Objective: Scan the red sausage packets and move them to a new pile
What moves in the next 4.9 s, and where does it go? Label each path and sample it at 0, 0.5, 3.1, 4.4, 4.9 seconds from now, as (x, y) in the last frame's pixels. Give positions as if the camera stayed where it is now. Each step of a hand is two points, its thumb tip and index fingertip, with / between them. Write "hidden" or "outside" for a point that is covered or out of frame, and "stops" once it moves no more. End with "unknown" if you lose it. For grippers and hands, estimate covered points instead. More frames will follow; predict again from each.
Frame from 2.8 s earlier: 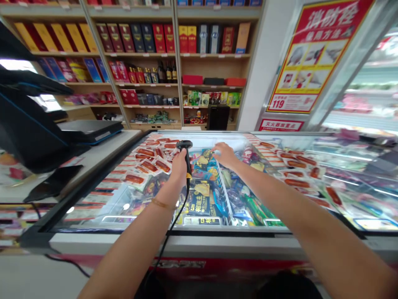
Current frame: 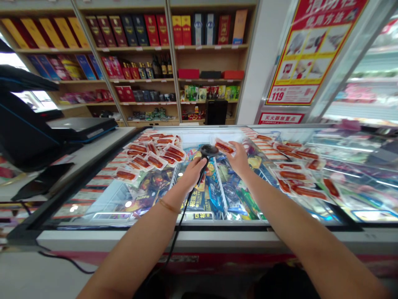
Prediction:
black corded barcode scanner: (206, 157) (148, 150) (200, 159) (208, 159) (149, 140)
red sausage packet: (225, 148) (176, 142) (164, 151) (164, 151) hidden
red sausage packet: hidden hidden hidden (225, 149) (178, 139)
left hand: (209, 158)/(206, 164) (148, 146)/(153, 153) (203, 156)/(202, 163) (209, 161)/(208, 165) (150, 136)/(155, 144)
right hand: (227, 153)/(228, 144) (184, 146)/(183, 141) unknown

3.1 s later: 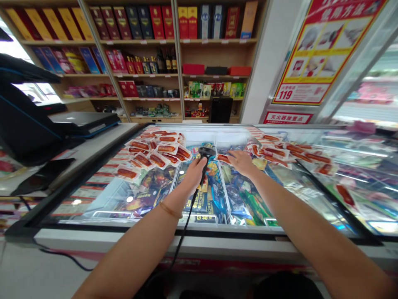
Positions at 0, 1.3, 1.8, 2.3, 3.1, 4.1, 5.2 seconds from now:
black corded barcode scanner: (205, 159) (214, 159) (151, 137) (141, 144) (222, 158) (220, 159) (205, 151)
red sausage packet: hidden (231, 149) (181, 136) (167, 143) stops
red sausage packet: hidden hidden hidden hidden (264, 153) (237, 160) (230, 149)
left hand: (208, 156)/(206, 163) (215, 161)/(213, 165) (152, 133)/(158, 141) (142, 139)/(148, 147) (227, 157)/(225, 163) (225, 158)/(221, 164) (207, 146)/(207, 154)

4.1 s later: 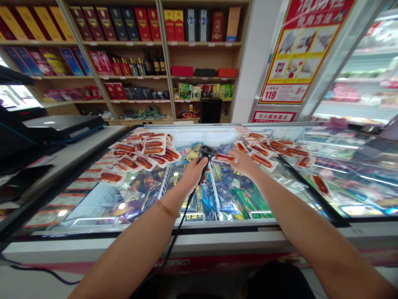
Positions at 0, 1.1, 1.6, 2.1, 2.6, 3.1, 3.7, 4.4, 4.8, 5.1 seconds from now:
black corded barcode scanner: (205, 158) (189, 150) (101, 156) (170, 150) (194, 159) (197, 162) (200, 159) (191, 157) (123, 152) (99, 157)
red sausage packet: (225, 158) (217, 148) (154, 138) hidden hidden hidden hidden hidden hidden hidden
red sausage packet: (241, 148) (241, 148) (241, 148) (241, 148) (223, 153) (224, 154) (218, 145) (212, 145) (159, 133) (150, 139)
left hand: (209, 157)/(207, 163) (191, 145)/(192, 153) (101, 152)/(107, 158) (170, 146)/(174, 154) (196, 157)/(196, 164) (200, 160)/(199, 167) (201, 162)/(200, 167) (193, 155)/(192, 163) (123, 148)/(130, 157) (99, 153)/(107, 161)
right hand: (228, 160)/(226, 156) (220, 150)/(218, 143) (158, 136)/(156, 128) (220, 148)/(223, 140) (225, 149)/(226, 151) (226, 157)/(226, 153) (222, 149)/(220, 144) (214, 149)/(212, 144) (166, 135)/(164, 132) (156, 137)/(156, 136)

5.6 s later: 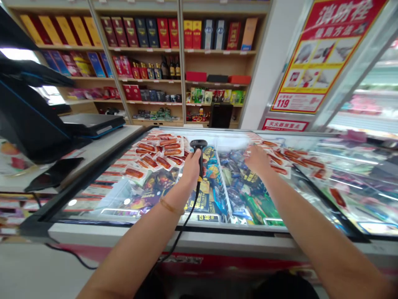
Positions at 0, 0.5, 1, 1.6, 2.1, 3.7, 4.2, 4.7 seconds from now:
black corded barcode scanner: (199, 152) (210, 161) (214, 164) (222, 166) (223, 166) (187, 148) (212, 159) (209, 159)
red sausage packet: (279, 170) (266, 168) (237, 164) (239, 154) (237, 155) hidden hidden hidden
red sausage packet: (275, 159) (275, 159) (275, 159) (275, 159) (275, 159) (275, 159) (266, 159) (247, 158)
left hand: (201, 149)/(201, 156) (214, 159)/(211, 166) (218, 162)/(214, 169) (223, 166)/(221, 171) (224, 168)/(221, 173) (188, 144)/(190, 154) (216, 160)/(213, 165) (212, 160)/(209, 165)
right hand: (247, 159)/(245, 152) (248, 161)/(243, 158) (244, 166)/(239, 160) (242, 159)/(242, 151) (241, 159)/(241, 152) (221, 152)/(220, 149) (253, 158)/(258, 155) (248, 163)/(251, 156)

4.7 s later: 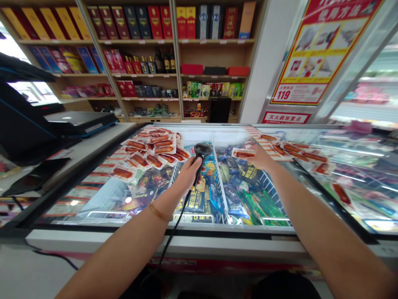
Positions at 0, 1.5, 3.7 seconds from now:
red sausage packet: (244, 154) (229, 146) hidden
right hand: (245, 158)/(248, 151) (233, 151)/(233, 143) (290, 145)/(288, 147)

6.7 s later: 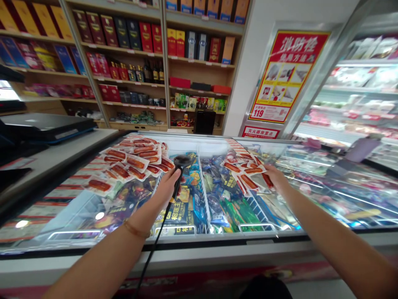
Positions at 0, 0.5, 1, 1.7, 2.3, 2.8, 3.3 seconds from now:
black corded barcode scanner: (180, 169) (180, 166) (180, 166) (185, 171) (188, 172) (157, 159) (81, 162)
red sausage packet: (249, 182) (239, 176) (233, 169) (210, 163) (209, 160) (193, 158) (143, 153)
left hand: (182, 169)/(181, 174) (181, 168)/(181, 174) (182, 168)/(182, 174) (185, 172)/(186, 178) (187, 175)/(188, 179) (156, 156)/(159, 164) (79, 153)/(91, 162)
right hand: (262, 169)/(259, 166) (234, 178)/(236, 168) (232, 171)/(232, 166) (209, 163)/(215, 162) (210, 162)/(215, 161) (195, 160)/(198, 156) (142, 154)/(143, 151)

